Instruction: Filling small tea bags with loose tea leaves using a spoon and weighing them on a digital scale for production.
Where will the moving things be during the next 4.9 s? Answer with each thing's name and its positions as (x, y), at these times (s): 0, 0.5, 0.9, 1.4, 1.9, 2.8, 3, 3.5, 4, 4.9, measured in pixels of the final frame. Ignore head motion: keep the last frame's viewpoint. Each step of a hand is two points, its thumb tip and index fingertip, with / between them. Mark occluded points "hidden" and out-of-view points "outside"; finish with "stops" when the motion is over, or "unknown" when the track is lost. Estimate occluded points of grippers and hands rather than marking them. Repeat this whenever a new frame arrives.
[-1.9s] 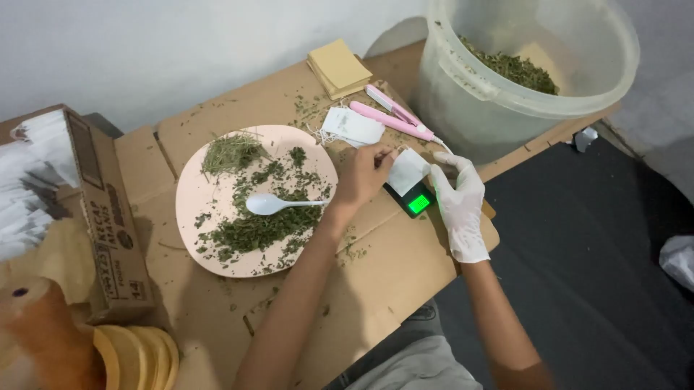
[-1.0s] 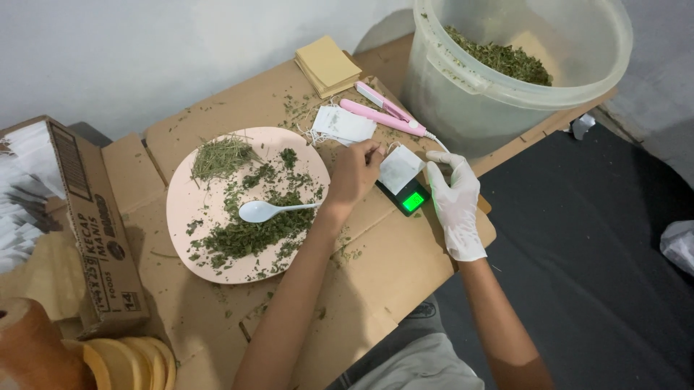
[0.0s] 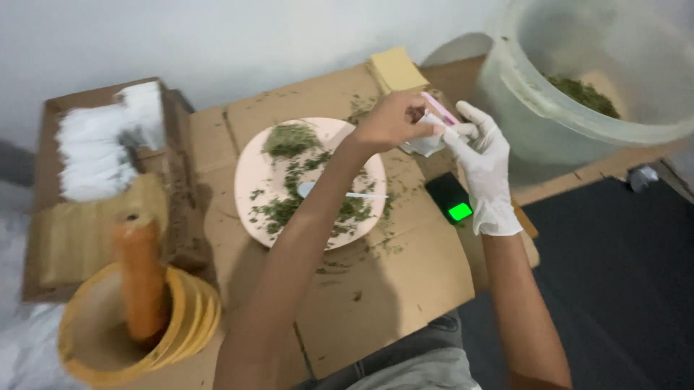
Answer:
white tea bag: (429, 138) (237, 92) (117, 112) (137, 123) (144, 125) (144, 127) (142, 128) (149, 128) stops
left hand: (439, 131)/(438, 120) (239, 56)/(234, 58) (100, 78)/(100, 86) (119, 114)/(125, 112) (121, 111)/(122, 110) (120, 112)/(120, 109) (116, 111)/(116, 107) (27, 95)/(48, 98) (298, 344)/(291, 348) (403, 138)/(416, 121)
right hand: (446, 132)/(464, 105) (247, 63)/(253, 48) (114, 81)/(115, 71) (139, 111)/(138, 106) (151, 110)/(154, 103) (146, 108)/(154, 101) (140, 104)/(148, 100) (137, 112)/(137, 112) (277, 213)/(276, 213) (421, 141)/(424, 137)

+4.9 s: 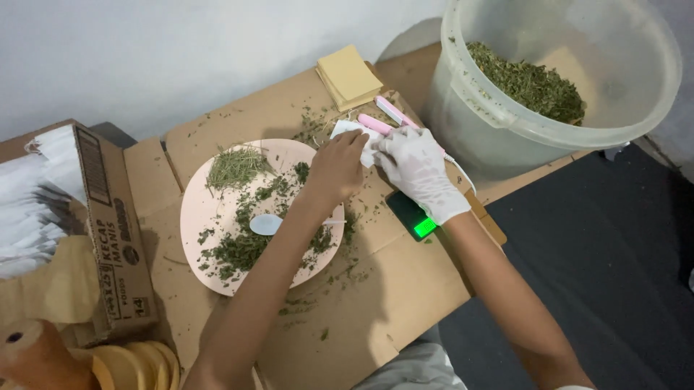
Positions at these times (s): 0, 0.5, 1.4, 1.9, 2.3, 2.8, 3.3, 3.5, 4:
white tea bag: (367, 143) (385, 149) (241, 224) (238, 235) (239, 243) (243, 237) (227, 234) (213, 229) (214, 230)
white plastic spoon: (276, 224) (276, 224) (276, 224) (276, 224) (276, 224) (276, 224) (276, 224) (276, 224) (293, 190)
left hand: (357, 158)/(368, 137) (373, 169)/(375, 130) (202, 226)/(207, 204) (224, 229)/(222, 232) (227, 238)/(227, 239) (262, 248)/(224, 212) (224, 241)/(213, 222) (212, 236)/(194, 219) (212, 235)/(197, 217)
right hand: (377, 156)/(380, 152) (405, 146)/(398, 136) (234, 229)/(231, 222) (240, 238)/(241, 205) (241, 245)/(243, 239) (248, 229)/(255, 231) (258, 224)/(254, 219) (281, 228)/(293, 210) (302, 203)/(301, 192)

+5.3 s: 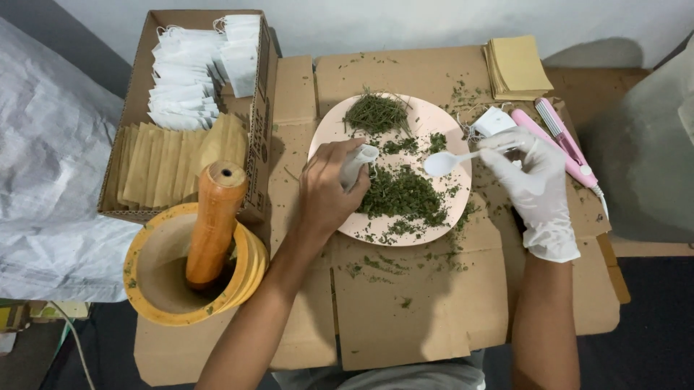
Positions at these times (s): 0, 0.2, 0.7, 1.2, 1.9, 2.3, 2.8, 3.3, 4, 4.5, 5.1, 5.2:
white tea bag: (358, 165) (359, 164) (360, 164) (360, 163) (359, 163) (358, 163) (368, 165) (368, 171) (345, 149) (351, 152) stops
white plastic spoon: (458, 159) (464, 154) (419, 181) (463, 171) (435, 159) (422, 175) (449, 145) (407, 177) (412, 196) (465, 192) (433, 190) (447, 180)
left hand: (364, 167)/(363, 144) (366, 165)/(365, 142) (365, 168)/(365, 143) (367, 168)/(365, 143) (365, 166)/(364, 140) (366, 165)/(363, 133) (376, 174)/(370, 139) (376, 180)/(372, 144) (354, 157)/(339, 123) (358, 160)/(344, 125) stops
right hand: (476, 151)/(480, 144) (500, 139)/(492, 135) (433, 160)/(432, 162) (487, 139)/(478, 153) (459, 144)/(451, 149) (440, 155)/(432, 161) (484, 114)/(469, 122) (398, 142)/(399, 144) (439, 168)/(429, 174) (500, 164)/(486, 174) (466, 161)/(455, 170) (473, 153)/(463, 161)

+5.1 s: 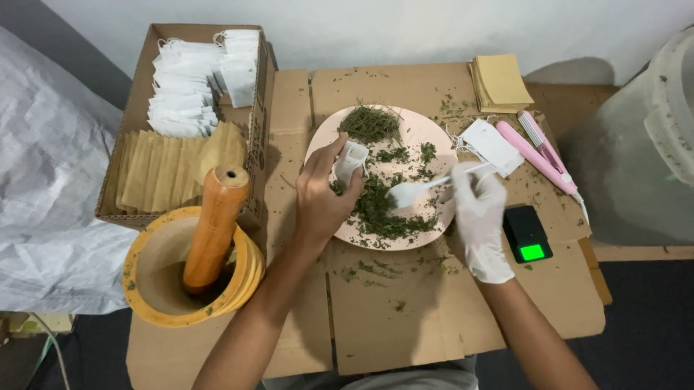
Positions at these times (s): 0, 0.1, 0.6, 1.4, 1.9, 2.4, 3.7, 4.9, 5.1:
white tea bag: (350, 161) (350, 161) (353, 163) (364, 177) (362, 177) (350, 162) (344, 156) (331, 152) (340, 155)
white plastic spoon: (426, 185) (440, 176) (426, 182) (417, 147) (415, 149) (411, 188) (401, 166) (421, 174) (460, 171)
left hand: (356, 167)/(345, 133) (357, 168)/(345, 134) (363, 171)/(352, 137) (374, 185)/(369, 149) (371, 183)/(365, 149) (357, 170)/(345, 136) (352, 166)/(338, 131) (341, 160)/(320, 130) (349, 164)/(331, 132)
right hand: (454, 167)/(445, 175) (461, 159)/(451, 166) (454, 161)/(444, 168) (439, 121)/(432, 131) (422, 129)/(421, 137) (435, 172)/(426, 180) (418, 156)/(417, 153) (445, 152)/(439, 156) (470, 144)/(465, 150)

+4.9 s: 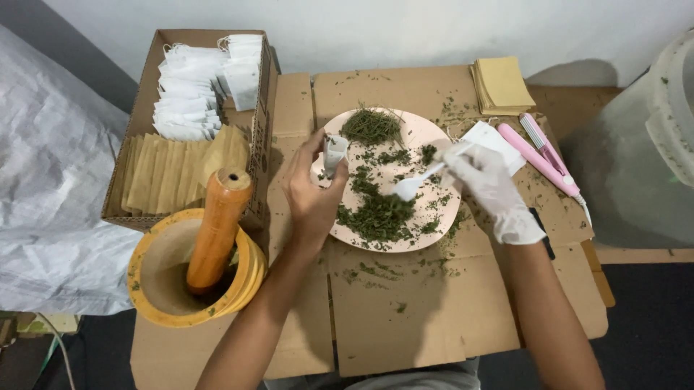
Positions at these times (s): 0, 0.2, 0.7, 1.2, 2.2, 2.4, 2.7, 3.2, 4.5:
white tea bag: (334, 154) (343, 158) (347, 163) (367, 178) (366, 181) (366, 181) (367, 181) (359, 170) (392, 203)
white plastic spoon: (423, 177) (462, 173) (420, 180) (447, 155) (424, 147) (429, 150) (426, 153) (422, 169) hidden
left hand: (343, 162)/(323, 133) (352, 166)/(333, 135) (359, 172)/(342, 141) (382, 186)/(369, 153) (381, 190)/(371, 154) (380, 188)/(370, 152) (380, 188)/(370, 153) (366, 173)/(366, 151) (393, 185)/(394, 184)
right hand: (446, 155)/(441, 159) (472, 146)/(467, 152) (437, 161)/(432, 169) (476, 129)/(466, 136) (444, 121)/(436, 131) (456, 126)/(445, 134) (451, 133)/(443, 145) (446, 166)/(440, 166) (405, 189)/(408, 183)

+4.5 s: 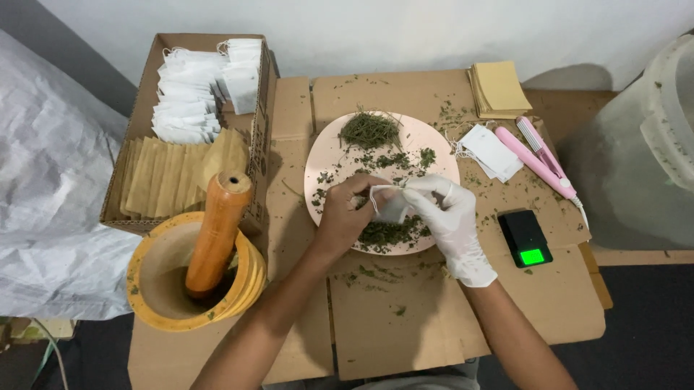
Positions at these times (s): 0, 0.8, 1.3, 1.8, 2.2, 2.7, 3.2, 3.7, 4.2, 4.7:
left hand: (391, 188)/(393, 187) (396, 197)/(393, 179) (356, 165)/(356, 163) (393, 192)/(382, 203) (398, 193)/(387, 205) (394, 191)/(386, 201) (387, 191)/(384, 198) (386, 189)/(384, 193) (391, 193)/(387, 196) (395, 198)/(390, 201)
right hand: (403, 192)/(406, 186) (398, 201)/(402, 190) (400, 197)/(409, 185) (421, 191)/(423, 173) (407, 199)/(416, 176) (411, 197)/(419, 176) (414, 190)/(414, 181) (412, 194)/(403, 187) (404, 199)/(408, 185) (406, 202)/(416, 182)

